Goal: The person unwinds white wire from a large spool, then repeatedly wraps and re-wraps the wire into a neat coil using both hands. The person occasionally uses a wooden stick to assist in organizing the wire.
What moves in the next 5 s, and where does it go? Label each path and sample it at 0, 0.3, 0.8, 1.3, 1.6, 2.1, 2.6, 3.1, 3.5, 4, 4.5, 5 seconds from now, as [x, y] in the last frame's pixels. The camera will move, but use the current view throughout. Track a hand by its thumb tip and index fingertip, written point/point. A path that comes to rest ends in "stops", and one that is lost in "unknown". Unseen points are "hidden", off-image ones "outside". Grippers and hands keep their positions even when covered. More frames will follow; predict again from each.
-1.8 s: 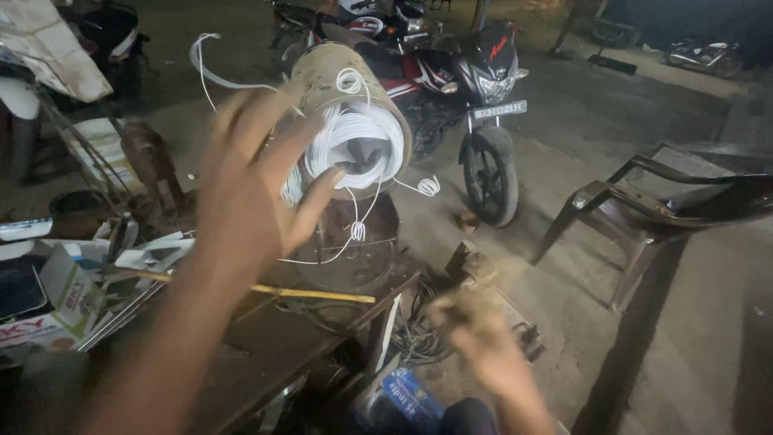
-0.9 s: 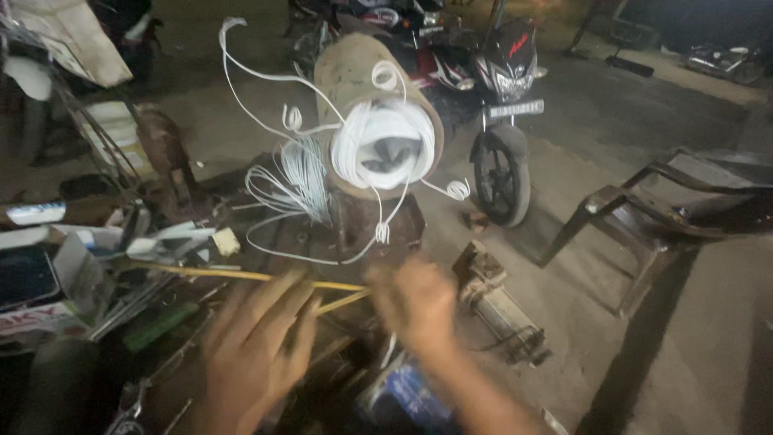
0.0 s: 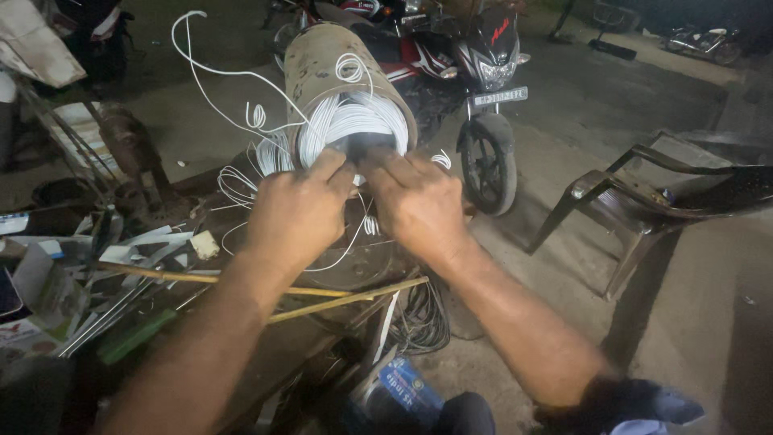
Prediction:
loose coil of white wire: [256, 172] [256, 172] [256, 172] [256, 172] [256, 172] [256, 172] [256, 172] [256, 172] [256, 172] [256, 172] [264, 185] [223, 179]
left hand: [343, 192]/[344, 180] [339, 197]/[345, 185] [346, 225]/[341, 166] [346, 201]/[341, 185] [340, 203]/[336, 187] [305, 303]/[305, 268] [237, 399]/[225, 387] [233, 363]/[226, 345] [262, 284]/[267, 274] [262, 214]/[277, 216] [273, 208]/[284, 205] [218, 193]/[217, 189]
right hand: [381, 183]/[368, 171] [385, 185]/[374, 168] [381, 216]/[366, 174] [375, 206]/[373, 184] [370, 209]/[368, 189] [389, 273]/[393, 248] [389, 347]/[392, 335] [369, 362]/[371, 351] [380, 235]/[392, 224] [384, 220]/[393, 225] [385, 221]/[386, 203] [385, 222]/[384, 210]

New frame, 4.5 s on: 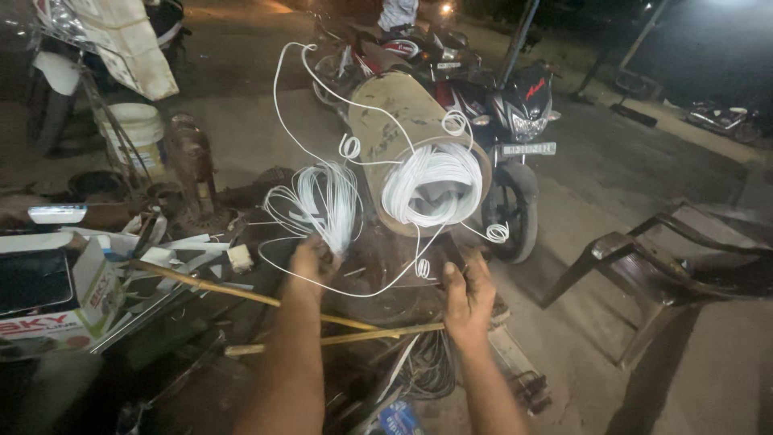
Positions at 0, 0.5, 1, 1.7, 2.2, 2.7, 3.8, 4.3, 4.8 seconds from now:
loose coil of white wire: [316, 208] [282, 199] [278, 152] [312, 260] [383, 320] [455, 353] outside outside outside
left hand: [317, 230]/[326, 228] [270, 210]/[270, 206] [240, 154]/[229, 153] [267, 267]/[248, 280] [347, 374]/[320, 352] [475, 434]/[465, 379] outside outside [361, 392]/[362, 346]
right hand: [451, 266]/[451, 247] [451, 266]/[449, 254] [454, 265]/[451, 269] [483, 316]/[502, 291] [495, 369]/[539, 349] [457, 259]/[518, 190] outside outside outside/[538, 367]

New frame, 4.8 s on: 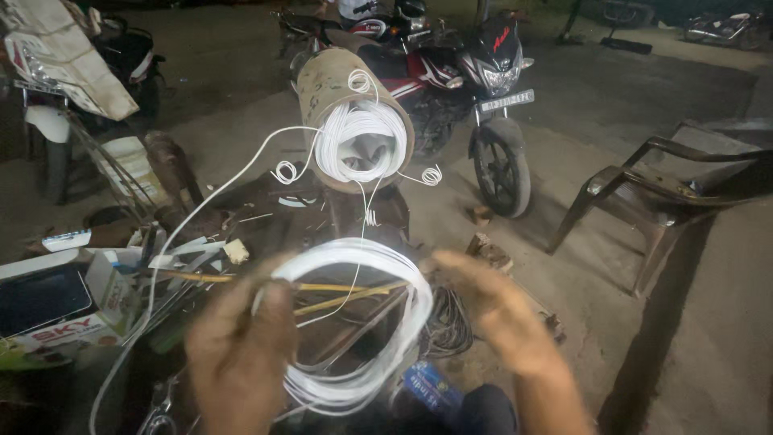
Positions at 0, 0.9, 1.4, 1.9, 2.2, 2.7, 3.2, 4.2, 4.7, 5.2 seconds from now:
loose coil of white wire: [350, 324] [369, 332] [358, 338] [448, 221] [451, 240] [356, 352] [399, 373] [397, 416] [374, 386] [358, 365]
left hand: [281, 298]/[287, 269] [258, 319]/[289, 287] [266, 304]/[278, 277] [241, 264]/[232, 222] [263, 306]/[243, 264] [249, 385]/[221, 315] [379, 380]/[381, 371] [379, 388]/[397, 383] [392, 286]/[401, 286] [397, 303]/[398, 301]
right hand: [481, 315]/[436, 259] [461, 293]/[455, 275] [459, 300]/[448, 286] [547, 266]/[515, 258] [550, 264]/[519, 261] [481, 309]/[465, 305] [497, 322]/[482, 309] [480, 239]/[465, 208] [356, 320]/[344, 276] [372, 156]/[391, 134]

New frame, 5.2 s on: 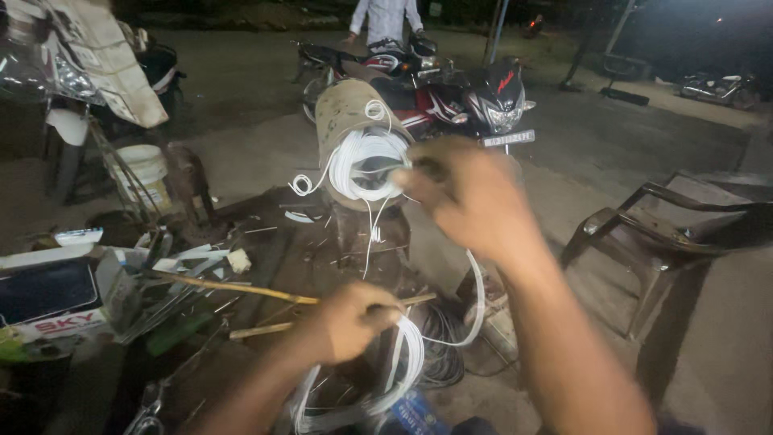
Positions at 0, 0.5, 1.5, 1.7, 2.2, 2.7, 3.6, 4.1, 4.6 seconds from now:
loose coil of white wire: [360, 375] [351, 387] [378, 337] [372, 334] [387, 309] [389, 286] [388, 252] [381, 262] [401, 288]
left hand: [402, 317]/[403, 316] [392, 342]/[392, 340] [375, 270]/[388, 266] [378, 267]/[385, 262] [361, 251]/[375, 262] [324, 222]/[343, 242] [280, 164]/[311, 196] [286, 190]/[301, 229] [291, 191]/[297, 240]
right hand: [395, 177]/[412, 159] [379, 179]/[366, 191] [426, 275]/[418, 247] [390, 297]/[394, 252] [398, 247]/[391, 232] [422, 252]/[425, 201] [399, 244]/[396, 228] [450, 271]/[459, 252] [414, 287]/[411, 244]

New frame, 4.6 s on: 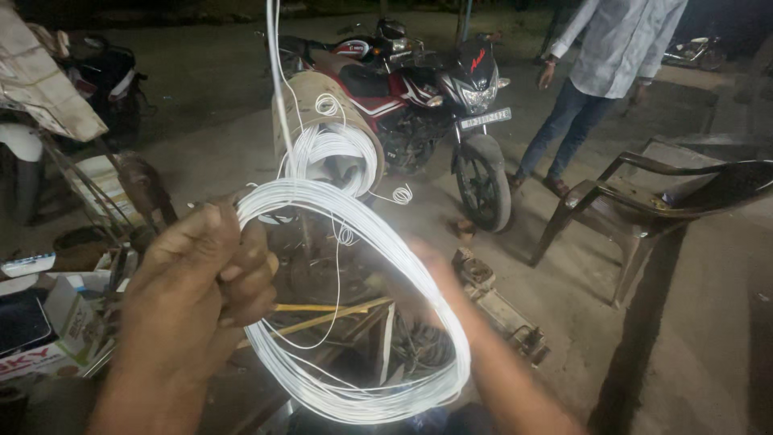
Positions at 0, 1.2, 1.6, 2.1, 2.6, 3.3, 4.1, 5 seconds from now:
loose coil of white wire: [350, 302] [387, 293] [400, 309] [381, 331] [381, 324] [389, 344] [369, 313] [353, 341]
left hand: [210, 207]/[225, 262] [331, 213]/[339, 244] [361, 234]/[364, 227] [357, 241]/[367, 240] [359, 243]/[370, 254] [378, 267]/[379, 257] [310, 236]/[328, 248] [347, 295]/[359, 278]
right hand: [375, 293]/[369, 247] [428, 258]/[458, 190] [408, 252]/[392, 231] [375, 282]/[369, 222] [385, 382]/[369, 338] [311, 231]/[308, 188] [429, 287]/[424, 262] [372, 296]/[371, 273]

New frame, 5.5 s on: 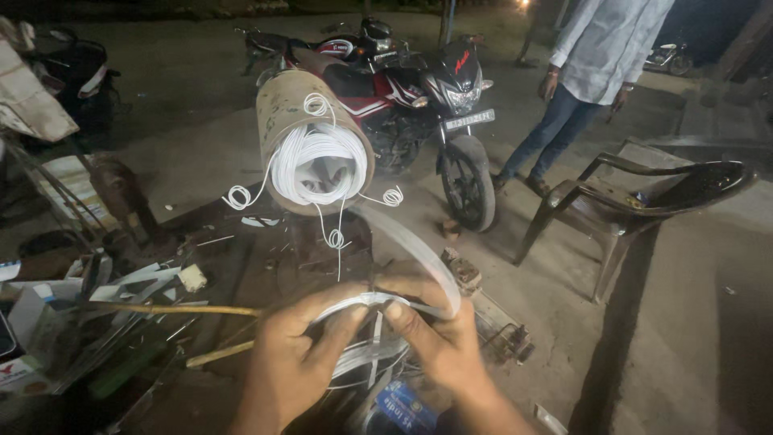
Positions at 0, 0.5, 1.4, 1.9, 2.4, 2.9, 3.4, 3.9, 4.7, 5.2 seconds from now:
loose coil of white wire: [365, 332] [359, 338] [363, 329] [352, 339] [347, 354] [366, 344] [354, 328] [348, 312] [354, 314] [360, 305]
left hand: [360, 316]/[363, 291] [361, 315]/[366, 302] [356, 325]/[365, 298] [354, 322]/[354, 302] [348, 318]/[345, 303] [315, 311]/[323, 279] [341, 376]/[353, 225] [348, 338]/[325, 196] [347, 285]/[352, 238] [309, 283]/[348, 223]
right hand: [389, 310]/[381, 291] [384, 312]/[383, 301] [399, 304]/[391, 299] [371, 326]/[377, 314] [360, 319]/[355, 293] [411, 292]/[406, 275] [406, 346]/[427, 255] [382, 428]/[437, 290] [397, 392]/[428, 328] [384, 391]/[389, 338]

